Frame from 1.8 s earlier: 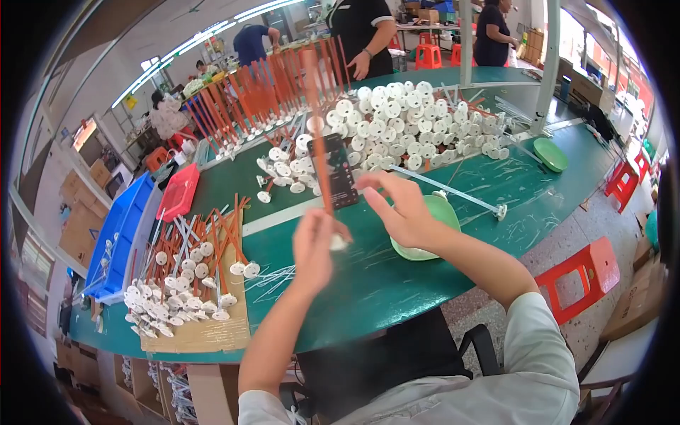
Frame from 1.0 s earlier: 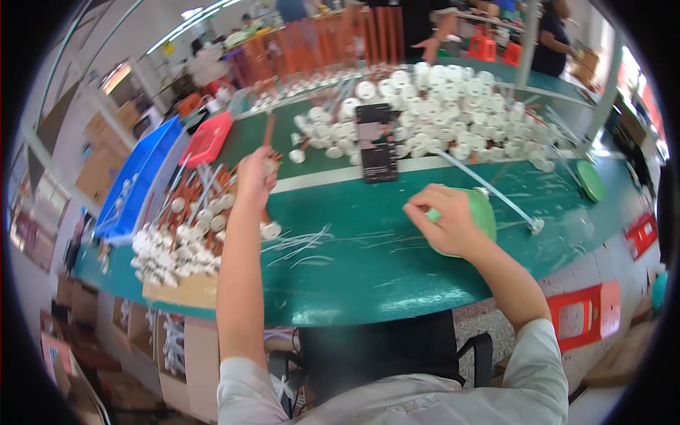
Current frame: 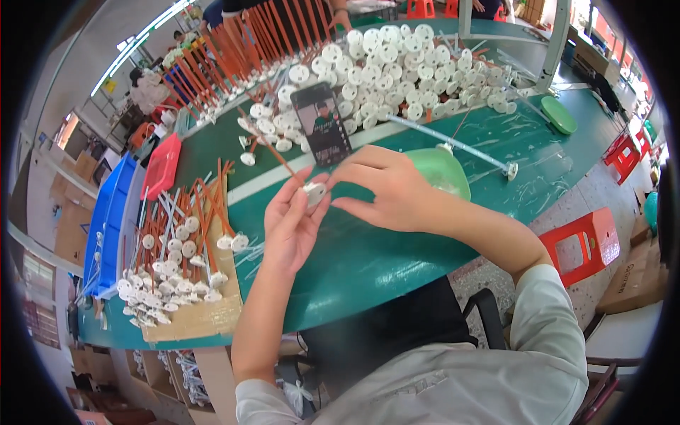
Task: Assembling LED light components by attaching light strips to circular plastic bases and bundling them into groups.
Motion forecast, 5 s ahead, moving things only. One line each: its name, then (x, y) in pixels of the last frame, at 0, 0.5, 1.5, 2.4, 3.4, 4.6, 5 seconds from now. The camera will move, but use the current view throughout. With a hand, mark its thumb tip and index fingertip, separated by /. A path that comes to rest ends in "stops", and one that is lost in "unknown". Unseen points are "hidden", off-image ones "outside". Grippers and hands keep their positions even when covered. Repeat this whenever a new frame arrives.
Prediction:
LED strip with round white base: (280, 158) (270, 171) (253, 149) (256, 170) (262, 175) (257, 185) (258, 209)
green bowl of clear pieces: (436, 178) (436, 178) (436, 178) (387, 210) (371, 216) stops
left hand: (300, 190)/(309, 168) (329, 213)/(333, 193) (273, 170)/(284, 163) (321, 208)/(317, 179) (339, 219)/(330, 185) (346, 226)/(337, 188) (339, 226)/(325, 187)
right hand: (343, 197)/(339, 182) (349, 210)/(333, 206) (456, 67)/(452, 64) (368, 179)/(367, 173) (377, 221)/(370, 219) (352, 188)/(350, 185) (357, 188)/(356, 184)

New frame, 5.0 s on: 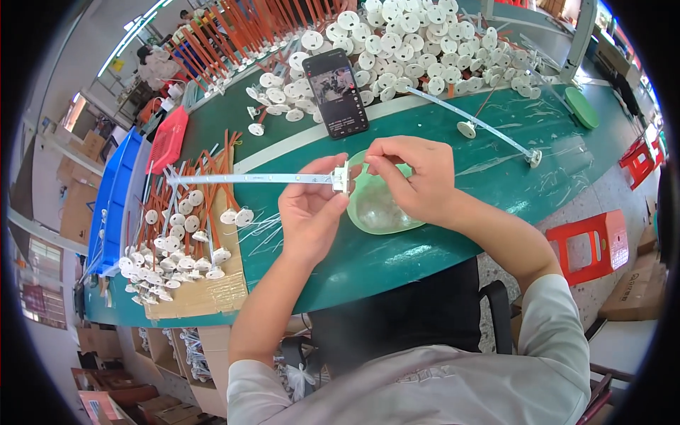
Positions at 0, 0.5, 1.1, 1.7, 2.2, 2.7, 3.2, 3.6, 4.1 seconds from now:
LED strip with round white base: (260, 178) (264, 199) (257, 184) (247, 138) (252, 142) (246, 140) (247, 140) (253, 135) (219, 143)
left hand: (349, 200)/(335, 156) (338, 197)/(321, 162) (342, 200)/(333, 167) (290, 154)/(293, 135) (258, 158)/(276, 148) (249, 154)/(267, 147) (252, 153)/(271, 147) (262, 149)/(278, 145) (241, 150)/(252, 149)
right hand: (371, 158)/(370, 154) (359, 181)/(359, 178) (358, 189)/(355, 185) (367, 168)/(366, 164) (364, 181)/(365, 177) (365, 186)/(365, 183) (365, 189)/(365, 188) (365, 186)/(366, 187) (332, 145)/(320, 123)

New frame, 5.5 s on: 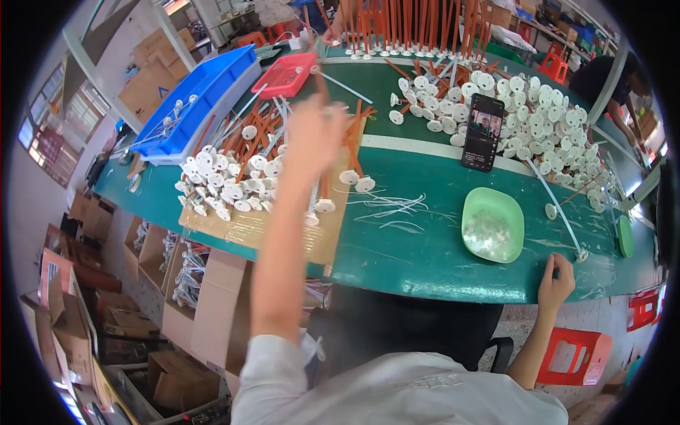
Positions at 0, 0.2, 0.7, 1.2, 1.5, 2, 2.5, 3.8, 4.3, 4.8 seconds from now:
LED strip with round white base: (556, 205) (556, 205) (556, 205) (551, 195) (566, 200) (543, 155) (490, 144) (430, 142) (438, 140) (432, 137)
LED strip with round white base: (572, 195) (572, 195) (572, 195) (572, 195) (572, 195) (572, 195) (572, 195) (572, 195) (572, 195) (577, 258)
left hand: (335, 105)/(321, 100) (248, 138)/(239, 136) (327, 133)/(313, 122) (407, 153)/(395, 147) (415, 155)/(408, 151) (510, 212)/(513, 200) (470, 183)/(483, 178) (455, 198)/(452, 178) (462, 202)/(460, 180) (463, 202)/(459, 183)
right hand: (554, 255)/(556, 254) (547, 255)/(549, 253) (606, 173)/(613, 170) (548, 205)/(555, 195) (562, 210)/(565, 203) (558, 124)/(553, 122) (483, 203)/(489, 193) (477, 237)/(473, 231) (480, 226)/(478, 221) (575, 273)/(581, 277)

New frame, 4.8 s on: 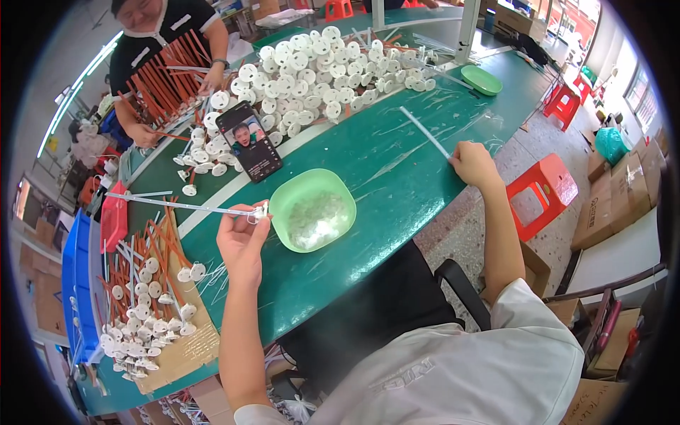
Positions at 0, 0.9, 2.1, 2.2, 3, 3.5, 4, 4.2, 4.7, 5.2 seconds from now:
LED strip with round white base: (186, 205) (187, 203) (164, 223) (164, 216) (123, 286) (76, 324) (65, 330) (73, 339) (58, 341) (158, 411)
LED strip with round white base: (438, 146) (413, 116) (393, 126) stops
left hand: (264, 221)/(249, 208) (273, 214)/(256, 207) (237, 201)/(222, 204) (238, 199)/(223, 202) (159, 234)/(146, 239) (99, 320)/(95, 327) (101, 331)/(97, 337) (102, 334)/(98, 342) (96, 332)/(92, 340) (175, 365)/(168, 370)
right hand: (451, 157)/(461, 153) (416, 105)/(418, 109) (177, 122)/(173, 113) (197, 130)/(194, 121) (167, 242)/(181, 232) (145, 268)/(162, 258) (139, 306)/(156, 295) (143, 288)/(135, 270) (144, 307)/(141, 302) (153, 227)/(154, 226)

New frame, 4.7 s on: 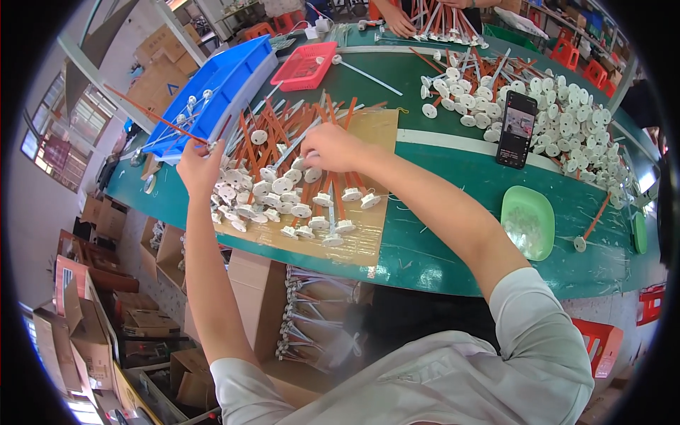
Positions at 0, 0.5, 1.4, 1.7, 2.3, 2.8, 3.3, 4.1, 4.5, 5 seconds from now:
LED strip with round white base: (159, 119) (226, 260) (227, 268) (223, 266) (223, 250) (221, 255) stops
LED strip with round white base: (368, 75) (360, 75) (389, 72) (407, 75) (433, 88) (448, 87) hidden hidden hidden hidden
LED strip with round white base: hidden hidden hidden hidden hidden hidden hidden (476, 38) (496, 74) hidden
left hand: (222, 143)/(205, 145) (294, 236)/(279, 233) (306, 239)/(285, 235) (304, 234)/(284, 230) (301, 225)/(284, 223) (294, 228)/(279, 227) (292, 233)/(278, 231) (296, 232)/(279, 228) (294, 226)/(280, 224) (295, 225)/(279, 225)
right hand: (308, 162)/(307, 156) (365, 106)/(365, 106) (391, 67)/(387, 65) (409, 70)/(404, 70) (437, 90)/(433, 90) (454, 86)/(449, 84) (462, 60)/(451, 59) (476, 9)/(480, 13) (496, 66)/(500, 60) (489, 58)/(493, 54)

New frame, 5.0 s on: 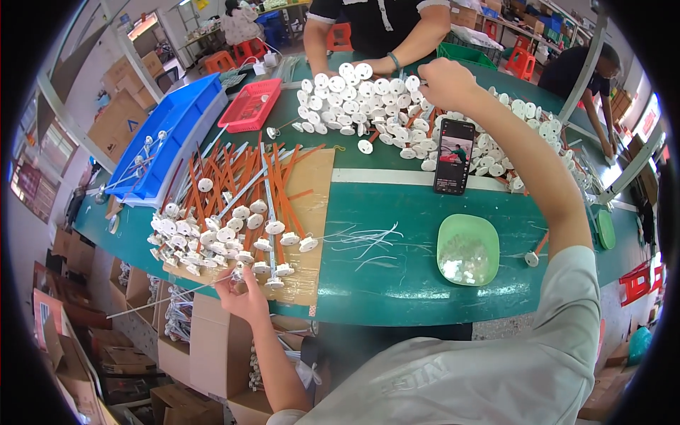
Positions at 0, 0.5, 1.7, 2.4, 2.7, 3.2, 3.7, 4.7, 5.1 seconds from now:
LED strip with round white base: (175, 296) (178, 298) (320, 249) (353, 262) (351, 261) (330, 256) (411, 287) (406, 320) (399, 316)
left hand: (242, 268)/(228, 268) (243, 270)/(229, 269) (398, 279)/(380, 253) (400, 283)/(388, 264) (400, 284)/(385, 263) (399, 286)/(384, 265) (446, 323)/(433, 276) (455, 359)/(454, 318) (448, 360)/(450, 320)
right hand: (426, 86)/(431, 81) (519, 230)/(520, 217) (451, 272)/(449, 266) (456, 258)/(462, 255) (463, 248)/(466, 254) (472, 252)/(467, 245) (459, 315)/(464, 308) (464, 338)/(470, 334) (460, 340)/(464, 336)

